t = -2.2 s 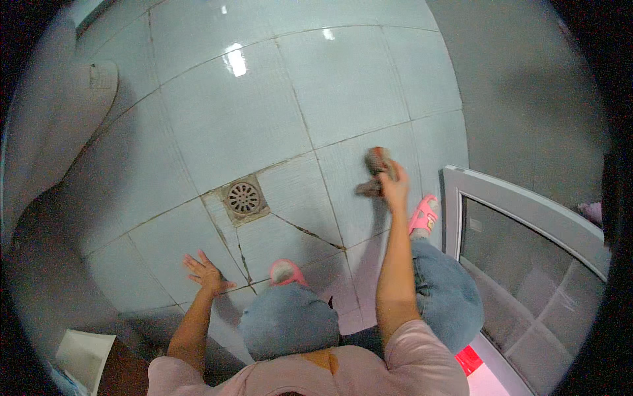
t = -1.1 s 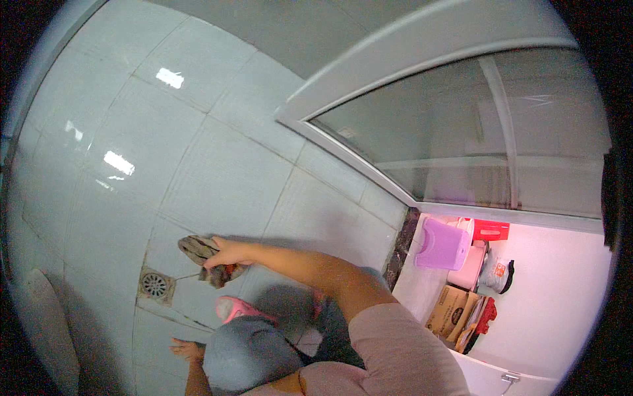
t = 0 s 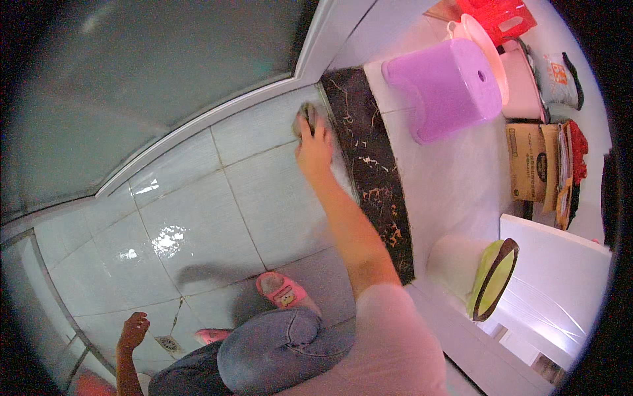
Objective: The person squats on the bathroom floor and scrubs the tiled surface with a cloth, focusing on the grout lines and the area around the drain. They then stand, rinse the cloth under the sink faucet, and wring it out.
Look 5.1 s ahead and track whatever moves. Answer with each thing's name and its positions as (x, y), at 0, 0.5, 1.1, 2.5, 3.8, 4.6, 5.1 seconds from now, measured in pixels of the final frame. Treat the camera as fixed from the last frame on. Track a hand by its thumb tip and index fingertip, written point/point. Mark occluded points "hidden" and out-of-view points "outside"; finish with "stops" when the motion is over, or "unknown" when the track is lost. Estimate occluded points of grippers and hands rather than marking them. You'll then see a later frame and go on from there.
dirty gray-brown cleaning cloth: (308, 121) (209, 249) (246, 199) (145, 214) (169, 342) (152, 347) (166, 350)
left hand: (145, 323)/(143, 316) (154, 308)/(152, 299) (161, 344)/(160, 339) (209, 369)/(211, 366) (228, 349)/(222, 366) (225, 363)/(223, 371) (207, 370)/(207, 367)
right hand: (301, 147)/(303, 120) (210, 263)/(201, 254) (246, 220)/(243, 203) (152, 227)/(141, 218) (171, 337)/(163, 342) (147, 339)/(143, 344) (162, 347)/(163, 351)

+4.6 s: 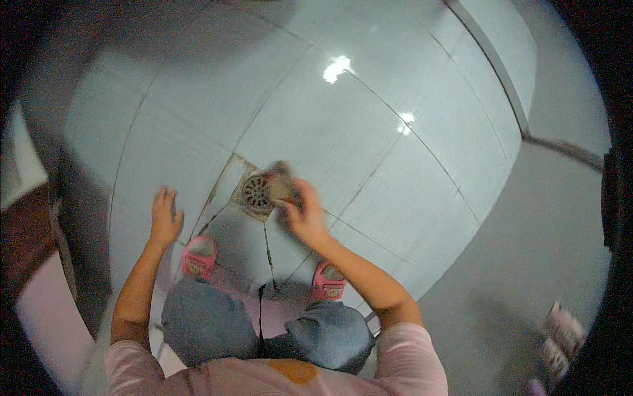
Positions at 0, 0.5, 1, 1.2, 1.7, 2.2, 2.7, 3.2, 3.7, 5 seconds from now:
dirty gray-brown cleaning cloth: (283, 187) (260, 194) (245, 287) (243, 306) (226, 226) (202, 239) (199, 319) (184, 323) (257, 349) (179, 320)
left hand: (185, 220)/(175, 193) (206, 273)/(206, 264) (196, 325)/(195, 323) (203, 331)/(202, 329) (244, 357)/(242, 353) (244, 317)/(243, 309) (201, 323)/(205, 318) (192, 317)/(188, 316) (262, 346)/(259, 351) (190, 318)/(179, 322)
right hand: (297, 206)/(300, 183) (268, 201)/(263, 177) (261, 289)/(247, 281) (249, 305)/(239, 304) (237, 240)/(227, 223) (215, 247)/(205, 238) (206, 313)/(199, 308) (215, 299)/(216, 293) (212, 304)/(213, 297) (219, 304)/(221, 296)

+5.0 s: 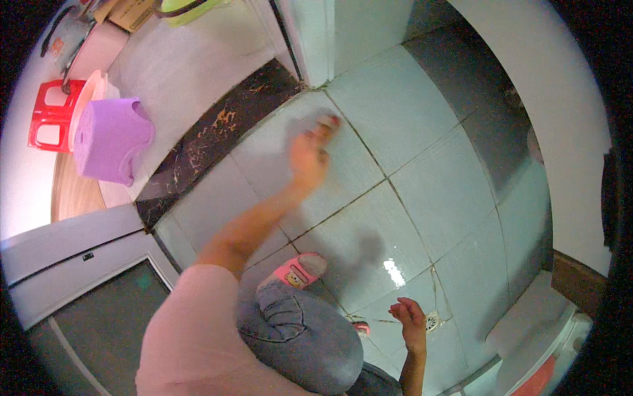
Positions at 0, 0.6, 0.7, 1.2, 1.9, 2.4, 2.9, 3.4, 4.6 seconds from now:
dirty gray-brown cleaning cloth: (324, 132) (412, 207) (395, 151) (409, 185) (419, 264) (350, 191) (432, 267) (432, 267) (309, 219)
left hand: (321, 154)/(325, 134) (395, 214)/(409, 197) (382, 164)/(390, 150) (395, 200)/(402, 185) (282, 196)/(288, 189) (271, 207)/(284, 189) (309, 220)/(332, 209) (300, 224)/(323, 210) (230, 224)/(235, 218)
right hand: (400, 306)/(398, 299) (405, 310)/(402, 304) (406, 313)/(403, 306) (398, 307)/(396, 300) (400, 270)/(417, 255) (341, 212)/(349, 202) (418, 276)/(434, 265) (416, 274)/(434, 265) (298, 225)/(291, 210)

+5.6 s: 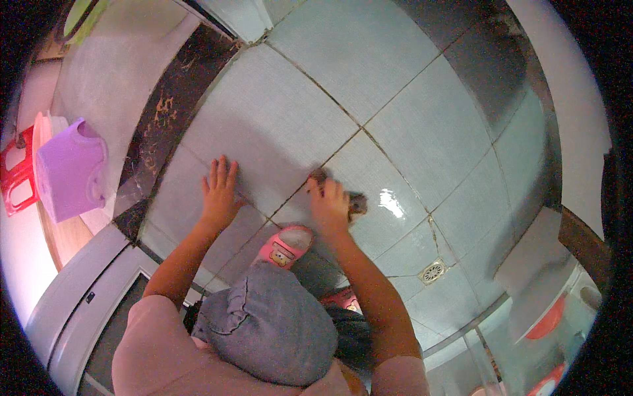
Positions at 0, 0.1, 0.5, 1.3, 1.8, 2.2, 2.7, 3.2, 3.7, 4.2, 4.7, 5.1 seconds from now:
dirty gray-brown cleaning cloth: (341, 196) (339, 198) (340, 201) (334, 184) (280, 148) (395, 186) (336, 88) (437, 217) (351, 216) (412, 243) (452, 299) (488, 376)
right hand: (316, 196)/(311, 177) (320, 194)/(315, 176) (317, 195)/(312, 180) (307, 175)/(306, 160) (275, 171)/(275, 149) (387, 196)/(402, 183) (342, 104)/(352, 85) (438, 224)/(448, 220) (361, 233)/(363, 222) (409, 264)/(420, 255) (468, 307)/(469, 293) (507, 387)/(509, 373)

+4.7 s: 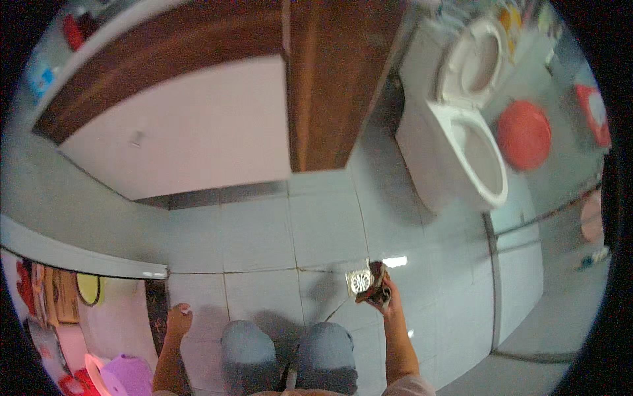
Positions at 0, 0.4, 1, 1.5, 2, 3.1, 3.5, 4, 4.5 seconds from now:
dirty gray-brown cleaning cloth: (375, 284) (378, 303) (228, 12) (205, 27) stops
green waste bin with brown rim: (90, 288) (90, 288) (90, 288) (90, 288) (90, 288) (89, 288) (101, 359) (188, 377) (428, 301)
left hand: (186, 312)/(185, 306) (174, 383)/(173, 383) outside outside (151, 381)/(154, 378) (104, 310)/(109, 312) (131, 389)/(136, 391) outside (352, 371)/(334, 366)
right hand: (383, 275)/(374, 269) (397, 289)/(373, 285) outside (120, 7)/(117, 25) unknown

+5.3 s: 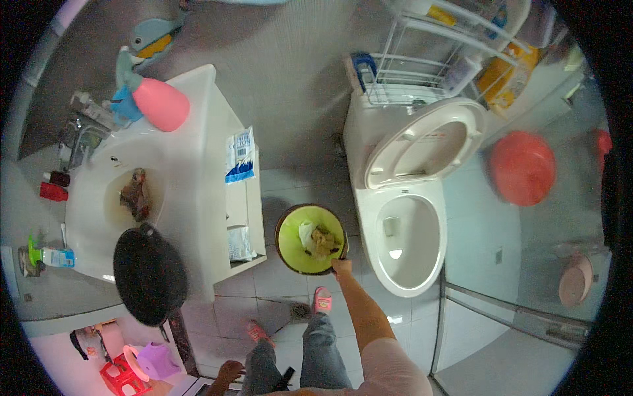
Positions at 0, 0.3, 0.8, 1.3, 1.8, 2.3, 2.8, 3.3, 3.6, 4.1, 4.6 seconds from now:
dirty gray-brown cleaning cloth: (136, 195) (136, 195) (136, 195) (136, 195) (136, 195) (136, 195) (136, 195) (136, 195) (136, 195) (112, 191) (94, 186)
green waste bin with brown rim: (311, 240) (302, 223) (312, 217) (332, 205) (321, 209) (318, 213) hidden hidden hidden hidden hidden
left hand: (235, 365)/(238, 366) (245, 371)/(249, 370) (254, 369)/(255, 369) (227, 370)/(230, 369) (243, 383)/(245, 384) (214, 377)/(214, 376) (152, 352)/(152, 348) (96, 272)/(97, 267) (140, 194)/(143, 186) (107, 201)/(111, 194) (86, 199)/(86, 199)
right hand: (327, 260)/(331, 258) (326, 229)/(333, 229) (334, 217)/(348, 206) (343, 237)/(352, 232) (327, 232)/(326, 236) (303, 324)/(303, 319) (161, 364)/(161, 356) (113, 309)/(114, 303) (104, 283)/(110, 279) (102, 200)/(100, 184) (63, 170)/(71, 172)

